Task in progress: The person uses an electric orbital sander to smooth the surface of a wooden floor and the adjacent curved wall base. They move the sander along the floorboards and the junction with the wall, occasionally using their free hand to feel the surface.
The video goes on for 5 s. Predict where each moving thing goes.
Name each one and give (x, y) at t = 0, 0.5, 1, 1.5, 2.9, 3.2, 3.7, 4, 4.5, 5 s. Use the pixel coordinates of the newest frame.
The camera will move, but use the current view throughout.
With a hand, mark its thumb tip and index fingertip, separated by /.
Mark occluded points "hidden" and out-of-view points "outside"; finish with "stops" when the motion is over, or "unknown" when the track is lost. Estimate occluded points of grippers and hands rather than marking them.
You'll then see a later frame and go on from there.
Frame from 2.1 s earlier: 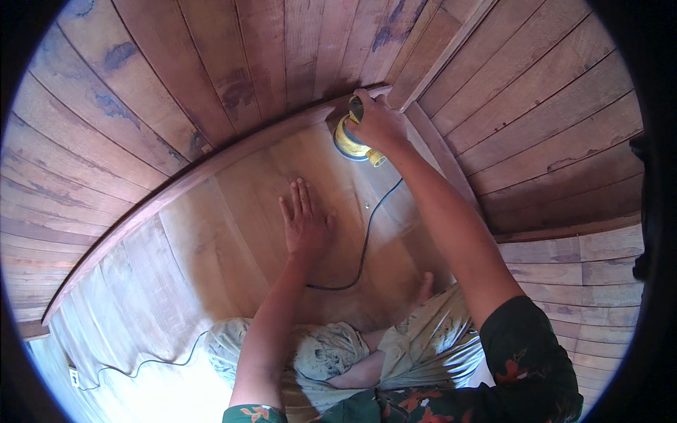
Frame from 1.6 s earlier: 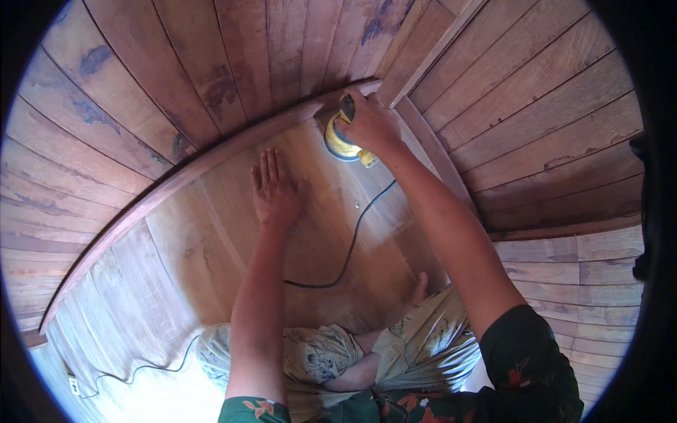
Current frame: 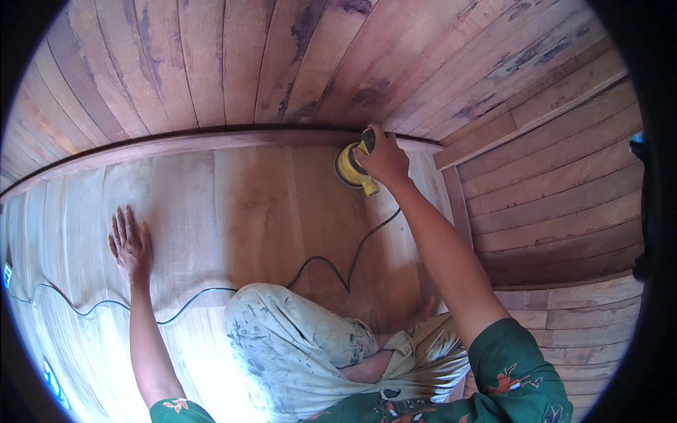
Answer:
yellow and black orbital sander: (357, 163) (346, 163) (330, 162) (330, 162) (277, 162) (292, 162) (251, 164) (231, 165) (224, 166) (213, 168)
black power cord: (317, 257) (318, 255) (315, 255) (314, 256) (276, 270) (283, 269) (279, 268) (273, 268) stops
left hand: (142, 227)/(126, 208) (144, 226)/(128, 208) (196, 199)/(167, 184) (272, 183)/(249, 151) (96, 309)/(80, 310) stops
right hand: (356, 152)/(373, 126) (346, 153)/(362, 126) (331, 151)/(345, 123) (331, 153)/(346, 122) (274, 151)/(285, 117) (291, 151)/(304, 119) (248, 153)/(258, 117) (226, 153)/(233, 117) (219, 155)/(226, 118) (207, 157)/(214, 120)

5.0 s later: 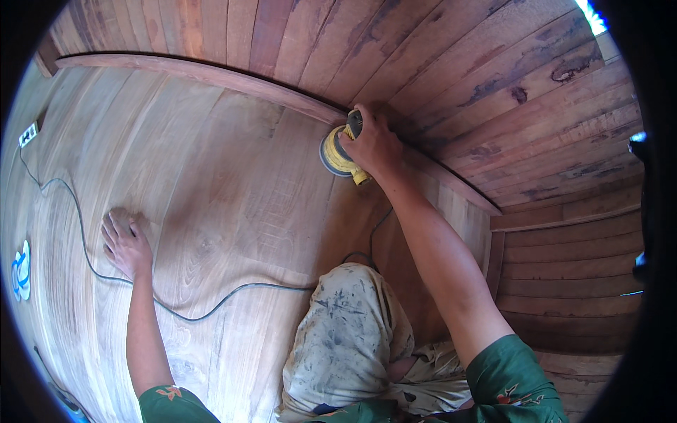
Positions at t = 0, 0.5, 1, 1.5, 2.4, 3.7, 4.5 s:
yellow and black orbital sander: (342, 148) (334, 144) (324, 139) (325, 141) (361, 155) (344, 148) (341, 147)
right hand: (343, 136)/(360, 108) (336, 131)/(352, 101) (323, 127)/(338, 96) (327, 129)/(341, 99) (364, 143)/(380, 116) (346, 136)/(360, 106) (343, 133)/(357, 105)

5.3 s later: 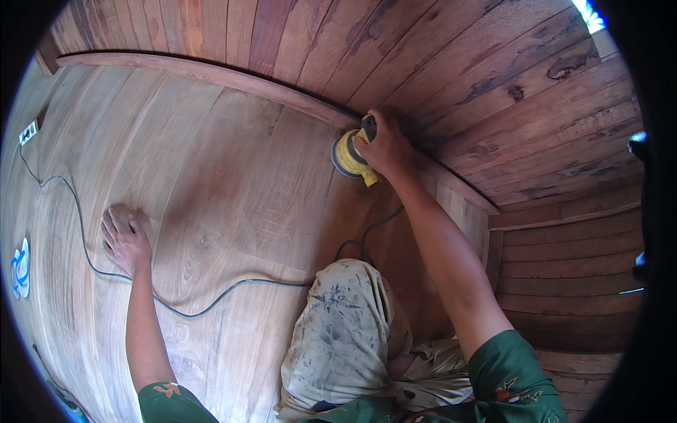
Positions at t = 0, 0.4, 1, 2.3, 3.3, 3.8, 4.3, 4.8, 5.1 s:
yellow and black orbital sander: (354, 151) (362, 154) (358, 153) (441, 200) (463, 220) (474, 225) (477, 226) (468, 213) (469, 215)
black power cord: (350, 241) (351, 241) (351, 241) (265, 281) (356, 262) (363, 262) (373, 262) (382, 273) (374, 264)
right hand: (357, 140)/(373, 111) (366, 142)/(382, 114) (361, 142)/(379, 114) (446, 196)/(463, 174) (471, 212)/(487, 202) (478, 219)/(491, 212) (483, 217)/(499, 211) (474, 205)/(491, 196) (476, 207)/(492, 200)

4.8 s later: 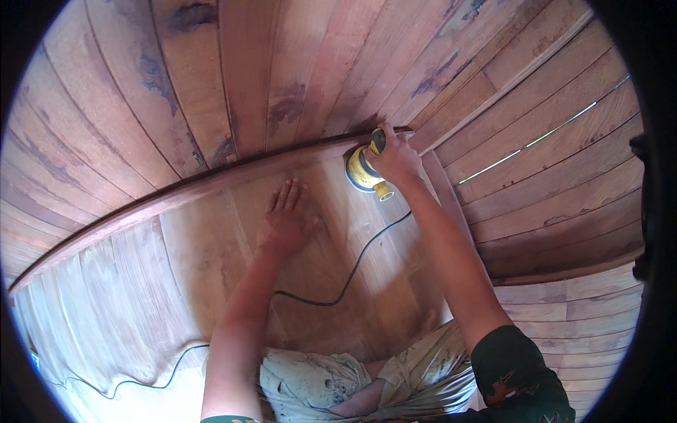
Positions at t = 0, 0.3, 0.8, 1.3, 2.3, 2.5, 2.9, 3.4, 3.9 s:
yellow and black orbital sander: (367, 166) (373, 166) (372, 164) (377, 163) (381, 168) (373, 168) (372, 164) (370, 165) (376, 162)
black power cord: (307, 301) (299, 291) (307, 286) (311, 281) stops
left hand: (314, 219)/(302, 185) (283, 212)/(269, 182) (286, 211)/(272, 181) stops
right hand: (367, 152)/(385, 124) (373, 151)/(390, 126) (374, 148)/(392, 124) (378, 148)/(397, 123) (384, 152)/(401, 130) (374, 154)/(393, 126) (374, 149)/(389, 122) (374, 148)/(388, 122) (378, 148)/(394, 121)

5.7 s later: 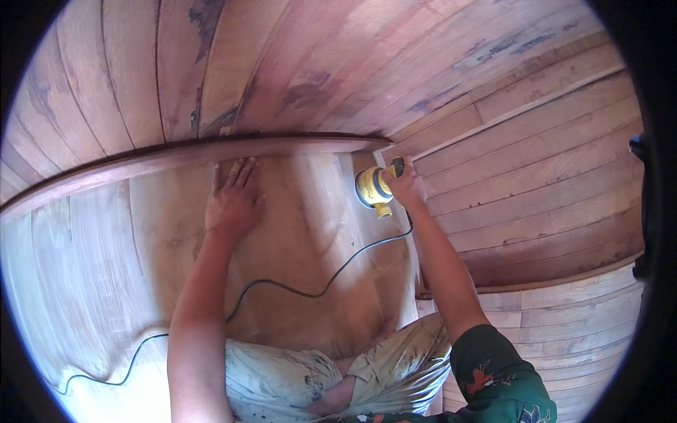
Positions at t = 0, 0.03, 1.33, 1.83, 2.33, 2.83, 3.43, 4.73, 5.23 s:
yellow and black orbital sander: (376, 185) (375, 187) (387, 182) (406, 235) (396, 202) (398, 211) (402, 226) (362, 189) (367, 194)
black power cord: (275, 282) (275, 283) (307, 295) (319, 339) (319, 317) (309, 308) (307, 303) (280, 266) (293, 260)
left hand: (262, 196)/(255, 163) (262, 195)/(255, 162) (245, 191)/(243, 161) (246, 190)/(243, 160) (245, 190)/(242, 160) (229, 204)/(223, 175) (260, 273)/(251, 254) (374, 185)/(370, 152) (380, 191)/(379, 166)
right hand: (382, 172)/(402, 155) (383, 175)/(403, 158) (391, 172)/(406, 156) (411, 232)/(425, 212) (400, 193)/(415, 175) (398, 207)/(416, 182) (395, 242)/(416, 229) (387, 399)/(401, 393) (382, 399)/(393, 393)

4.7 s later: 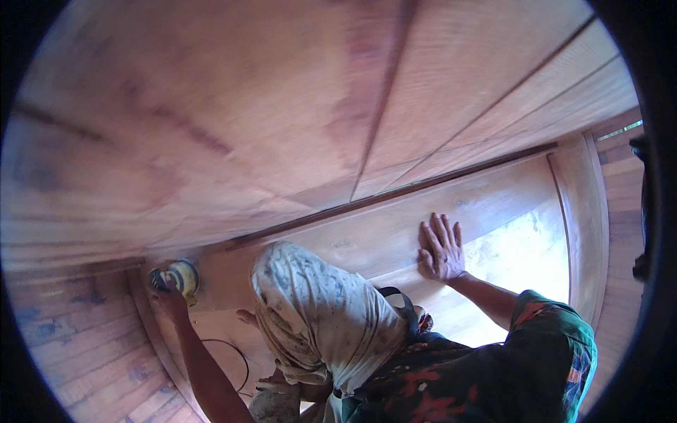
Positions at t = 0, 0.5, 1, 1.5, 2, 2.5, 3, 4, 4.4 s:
yellow and black orbital sander: (176, 279) (182, 261) (180, 264) (182, 261) (182, 264) (195, 256) (199, 250) (197, 253) (210, 251)
black power cord: (239, 352) (238, 335) (231, 343) (215, 324) (216, 333) (219, 337) hidden hidden (224, 338)
left hand: (168, 277)/(148, 282) (174, 252)/(156, 256) (171, 254)/(159, 250) (177, 248)/(157, 244) (174, 251)/(154, 247) (189, 243)/(165, 234) (192, 239)/(167, 231) (190, 243)/(162, 237) (202, 241)/(175, 234)
right hand: (423, 252)/(427, 224) (427, 245)/(430, 221) (431, 243)/(437, 220) (422, 241)/(426, 224) (455, 329)/(479, 303) unknown

